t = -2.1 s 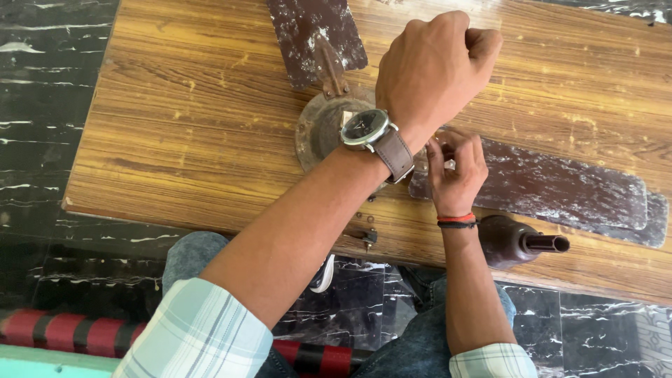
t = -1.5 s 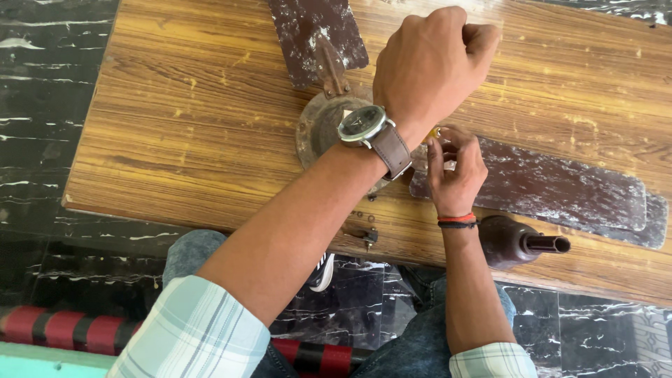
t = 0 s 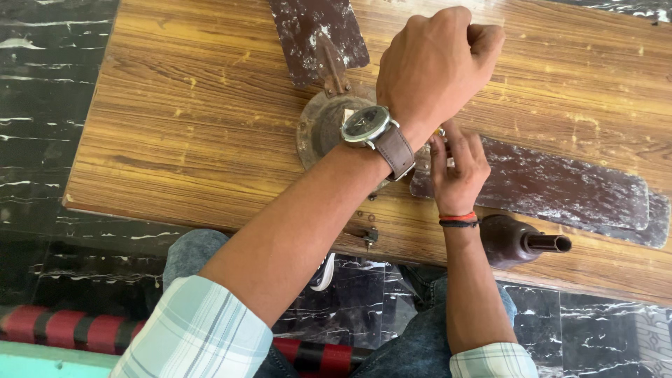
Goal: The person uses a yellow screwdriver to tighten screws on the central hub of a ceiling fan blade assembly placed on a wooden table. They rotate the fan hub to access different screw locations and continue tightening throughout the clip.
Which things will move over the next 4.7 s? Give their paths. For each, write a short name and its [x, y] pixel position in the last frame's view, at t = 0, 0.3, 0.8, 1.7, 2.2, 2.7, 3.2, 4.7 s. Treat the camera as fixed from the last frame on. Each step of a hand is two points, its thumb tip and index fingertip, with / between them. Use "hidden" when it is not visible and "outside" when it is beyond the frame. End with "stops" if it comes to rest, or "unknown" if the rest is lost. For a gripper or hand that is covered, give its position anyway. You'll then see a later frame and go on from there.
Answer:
right hand: [435, 137]/[445, 118] [439, 138]/[442, 118] [427, 138]/[446, 135] [435, 138]/[443, 132] [435, 137]/[439, 121] [430, 138]/[437, 125] [426, 139]/[440, 126] [428, 145]/[434, 138]

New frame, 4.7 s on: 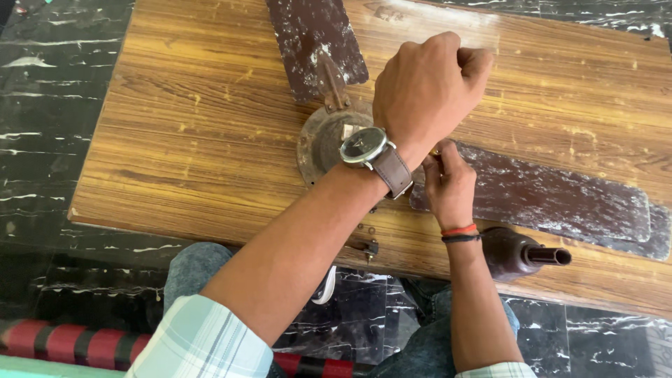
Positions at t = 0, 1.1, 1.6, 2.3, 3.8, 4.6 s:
yellow screwdriver: [430, 155] [415, 189] [438, 163] [421, 166] stops
right hand: [428, 156]/[433, 149] [406, 193]/[414, 181] [455, 146]/[453, 150] [424, 155]/[431, 147] [420, 164]/[423, 146] [415, 167]/[421, 155]

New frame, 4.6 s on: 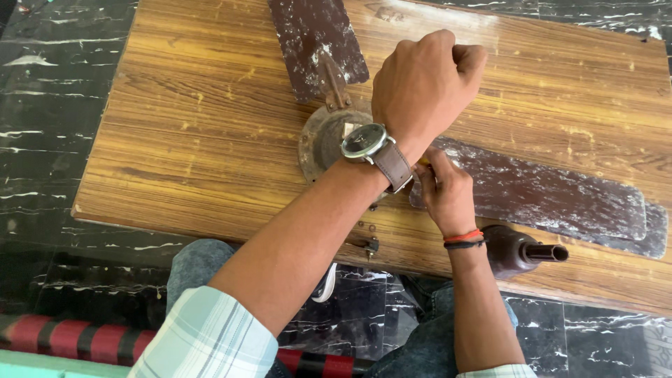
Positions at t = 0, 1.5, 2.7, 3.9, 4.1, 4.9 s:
yellow screwdriver: [423, 162] [440, 162] [443, 160] [423, 186] [435, 188] [424, 160]
left hand: [475, 47]/[452, 73] [480, 49]/[454, 78] [480, 46]/[455, 72] [461, 30]/[443, 56] [459, 30]/[442, 61] [444, 31]/[431, 48]
right hand: [416, 166]/[422, 153] [431, 160]/[441, 152] [429, 158]/[439, 155] [434, 192]/[437, 179] [441, 194]/[445, 178] [436, 168]/[442, 160]

